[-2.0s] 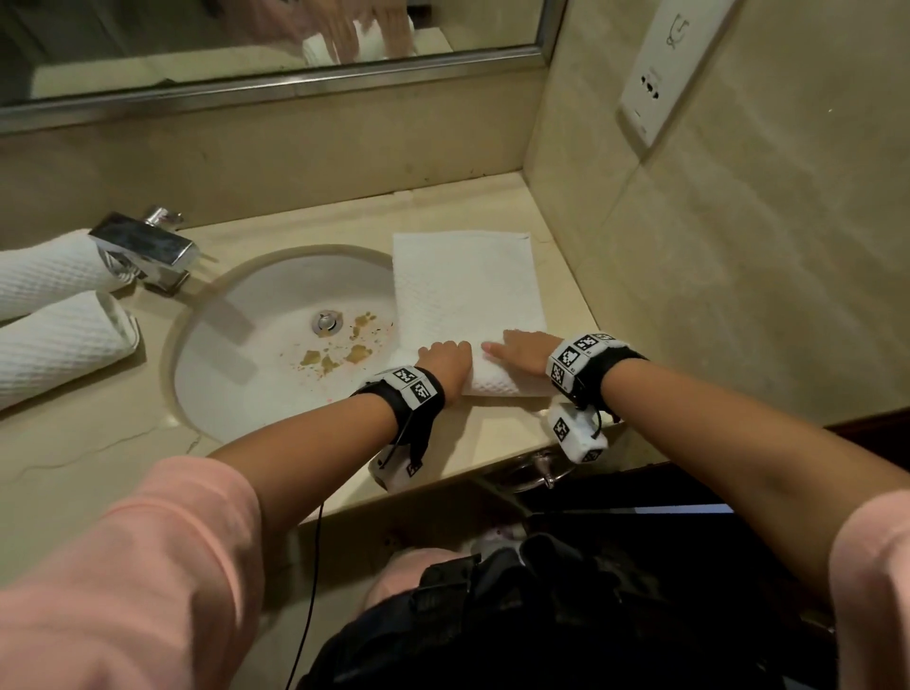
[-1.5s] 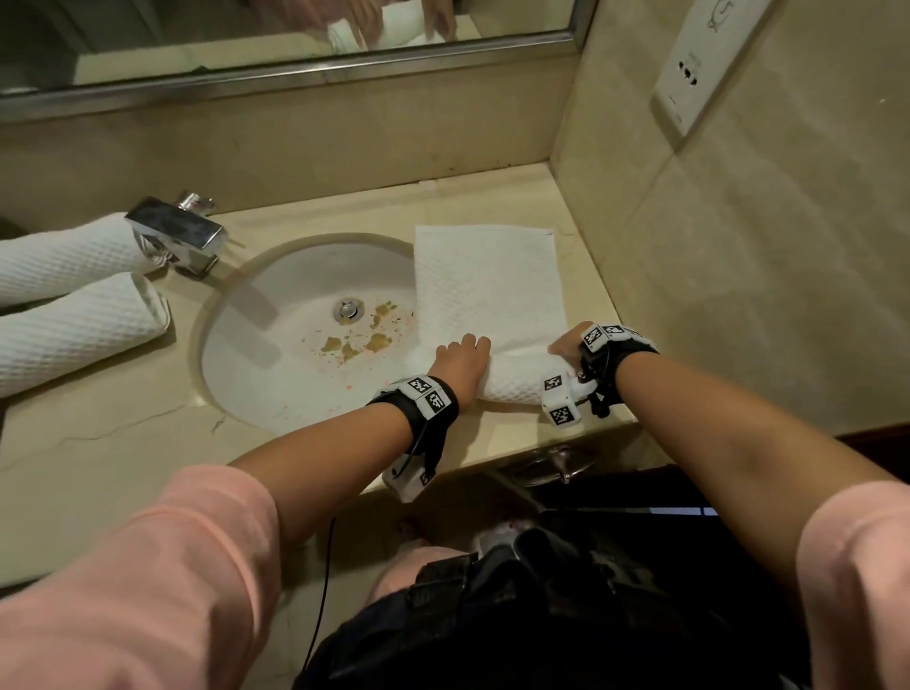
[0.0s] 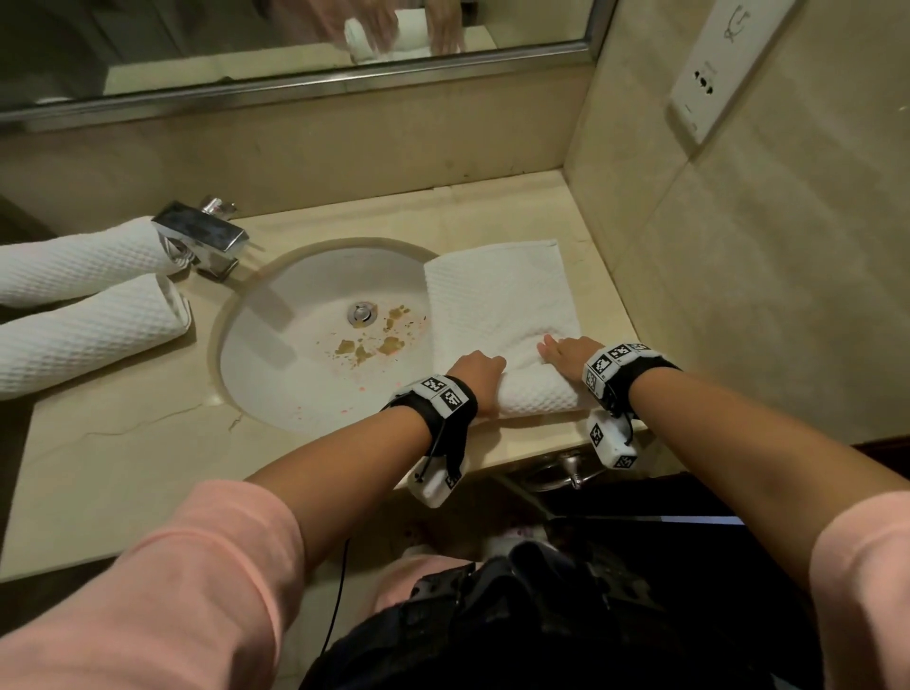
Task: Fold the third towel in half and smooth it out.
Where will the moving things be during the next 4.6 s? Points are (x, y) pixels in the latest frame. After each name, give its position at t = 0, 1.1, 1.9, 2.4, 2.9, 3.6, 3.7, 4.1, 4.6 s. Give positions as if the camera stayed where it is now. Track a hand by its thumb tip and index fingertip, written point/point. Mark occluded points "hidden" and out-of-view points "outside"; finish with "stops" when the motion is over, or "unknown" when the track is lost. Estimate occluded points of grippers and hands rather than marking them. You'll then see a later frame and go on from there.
white textured towel: (502, 334) (501, 339) (508, 337) (506, 341) (511, 353) (509, 346) (509, 344) (512, 340) (513, 336)
left hand: (497, 409)/(495, 377) (515, 423)/(511, 371) (515, 391)/(503, 359) (505, 393)/(504, 342) (499, 384)/(504, 357) (479, 403)/(490, 372) (480, 395)/(494, 370) (493, 370)/(497, 349) (500, 371)/(506, 320)
right hand: (553, 351)/(546, 336) (544, 408)/(526, 376) (539, 384)/(523, 365) (533, 387)/(522, 348) (542, 400)/(531, 354) (545, 390)/(539, 364) (545, 393)/(539, 365) (534, 403)/(537, 347) (547, 369)/(534, 340)

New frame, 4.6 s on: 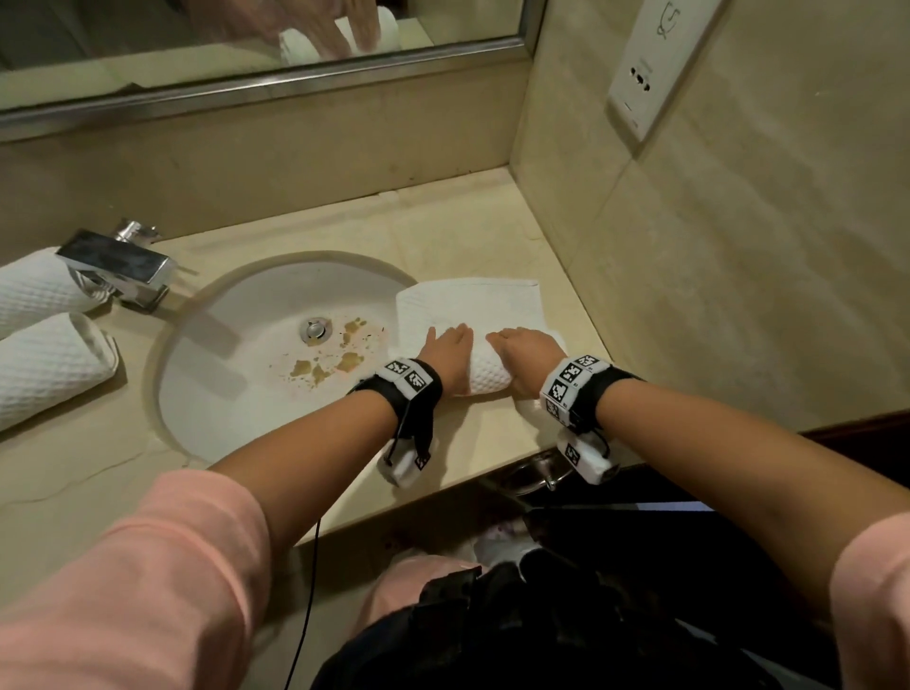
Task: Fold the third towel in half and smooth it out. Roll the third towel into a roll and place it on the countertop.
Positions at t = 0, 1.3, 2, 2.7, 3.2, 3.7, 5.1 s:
white textured towel: (475, 344) (473, 330) (468, 318) (474, 306) (468, 298) (474, 283) (452, 279)
left hand: (465, 382)/(467, 328) (468, 355)/(460, 310) (464, 344)/(454, 304) (471, 334)/(455, 284) (455, 322)/(459, 283) (459, 315)/(458, 276) (404, 242)/(415, 282)
right hand: (513, 375)/(496, 347) (510, 354)/(484, 317) (498, 339)/(487, 311) (495, 337)/(478, 281) (496, 324)/(482, 283) (491, 306)/(479, 253) (484, 309)/(475, 258)

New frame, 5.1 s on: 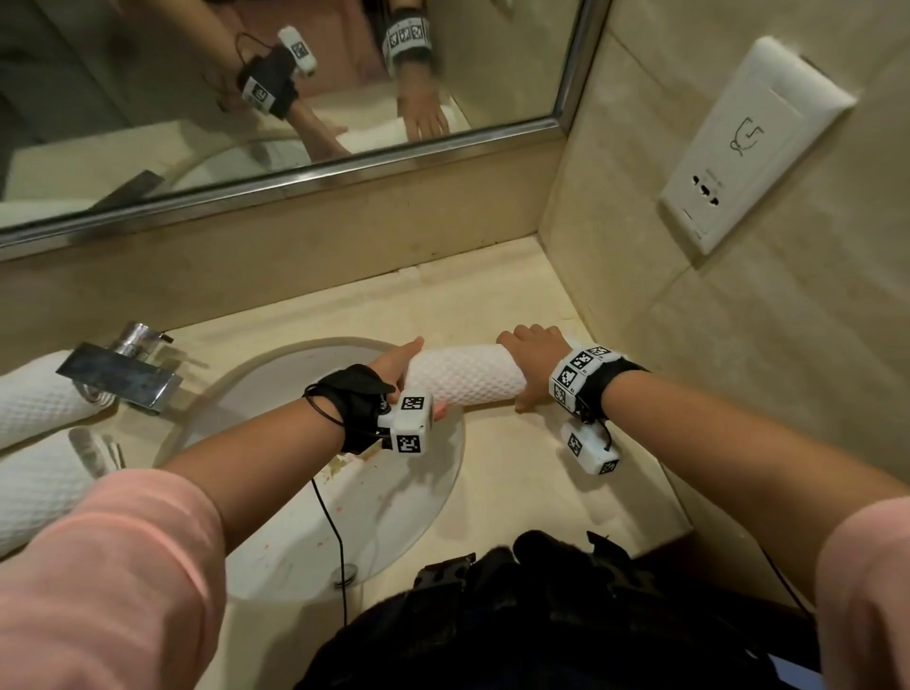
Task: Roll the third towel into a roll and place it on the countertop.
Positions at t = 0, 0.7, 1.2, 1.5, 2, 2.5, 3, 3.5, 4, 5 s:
white textured towel: (479, 374) (495, 376) (435, 426) (359, 524) (103, 681) outside outside outside outside outside
rolled white towel: (50, 487) (50, 487) (50, 487) (50, 487) (50, 487) (50, 487) (50, 487) (50, 487) (7, 499) outside
rolled white towel: (43, 397) (43, 397) (43, 397) (43, 397) (43, 397) (43, 397) (43, 397) (43, 397) (43, 397) outside
left hand: (427, 339)/(438, 377) (432, 350)/(438, 371) (345, 403)/(361, 425) (250, 522)/(269, 546) outside outside outside outside outside outside
right hand: (515, 408)/(503, 348) (548, 347)/(553, 351) (498, 392)/(505, 404) (431, 491)/(437, 475) (188, 598)/(210, 591) outside/(6, 625) (2, 620)/(106, 529) outside/(110, 504) outside/(66, 577) (7, 510)/(65, 497)

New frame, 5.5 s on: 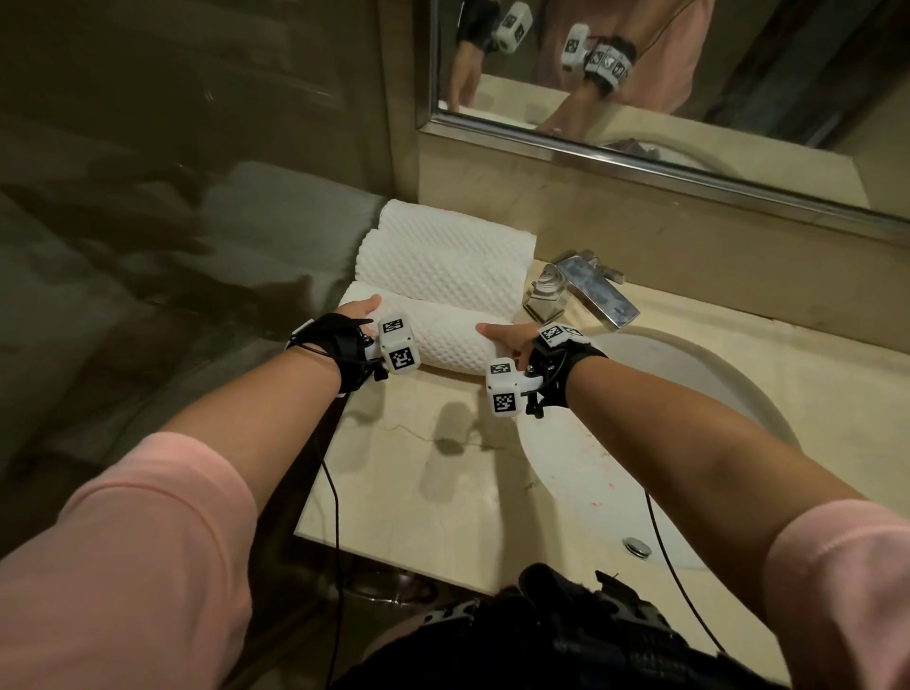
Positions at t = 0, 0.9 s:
left hand: (380, 296)/(382, 319) (378, 315)/(395, 334)
right hand: (478, 323)/(500, 349) (464, 351)/(498, 357)

